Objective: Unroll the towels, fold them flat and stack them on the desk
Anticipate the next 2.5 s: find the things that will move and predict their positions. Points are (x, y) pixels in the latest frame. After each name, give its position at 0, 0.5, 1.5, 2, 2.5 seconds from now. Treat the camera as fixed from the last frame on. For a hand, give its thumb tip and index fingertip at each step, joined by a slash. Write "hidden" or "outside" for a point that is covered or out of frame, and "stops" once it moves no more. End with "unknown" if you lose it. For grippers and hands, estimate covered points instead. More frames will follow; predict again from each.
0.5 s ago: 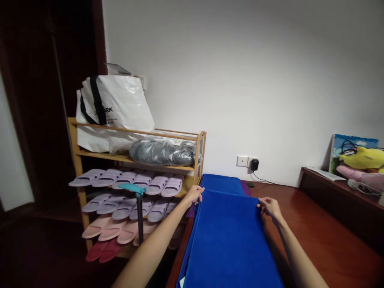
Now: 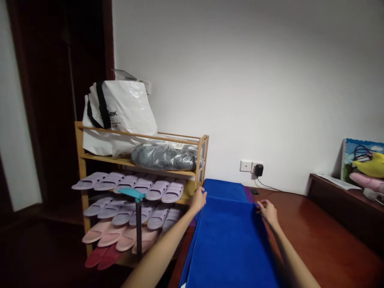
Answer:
royal blue towel: (229, 242) (227, 252) (227, 254) (228, 272) outside
left hand: (211, 194)/(209, 190) (220, 214)/(219, 205) (220, 221)/(219, 210) (221, 253)/(221, 230) outside/(218, 258)
right hand: (255, 202)/(256, 203) (239, 217)/(240, 208) unknown

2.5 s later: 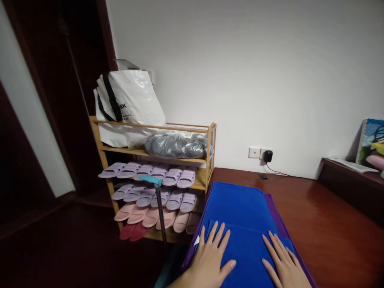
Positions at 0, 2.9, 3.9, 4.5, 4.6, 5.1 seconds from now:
royal blue towel: (247, 262) (273, 244) (246, 222) (240, 220) (240, 220) (241, 228)
left hand: (237, 264)/(234, 231) (208, 162)/(202, 169) (221, 168)/(219, 165) (231, 194)/(227, 186) (231, 194)/(227, 185) (234, 194)/(232, 186)
right hand: (263, 265)/(263, 237) (348, 194)/(343, 185) (269, 178)/(269, 182) (249, 198)/(251, 190) stops

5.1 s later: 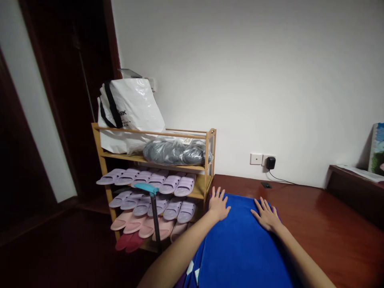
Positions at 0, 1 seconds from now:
left hand: (234, 204)/(232, 195) (233, 274)/(238, 241)
right hand: (251, 207)/(254, 197) (257, 278)/(254, 245)

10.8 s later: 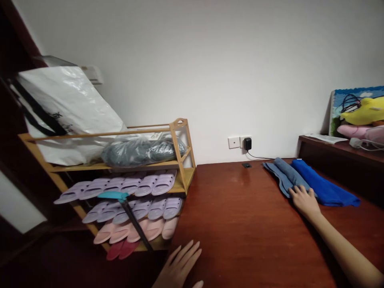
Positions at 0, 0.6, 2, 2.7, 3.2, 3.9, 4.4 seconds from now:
gray-blue towel with lettering: (288, 178) (282, 184) (243, 241) (266, 242) (249, 254) (250, 254) (250, 251)
left hand: (193, 277)/(203, 251) outside/(199, 258) (230, 265)/(235, 262) outside/(231, 245) (215, 259)/(216, 230) (208, 276)/(214, 242) (206, 232)/(205, 213)
right hand: (297, 194)/(290, 188) (289, 204)/(286, 193) outside/(257, 287) (325, 259)/(320, 253) unknown

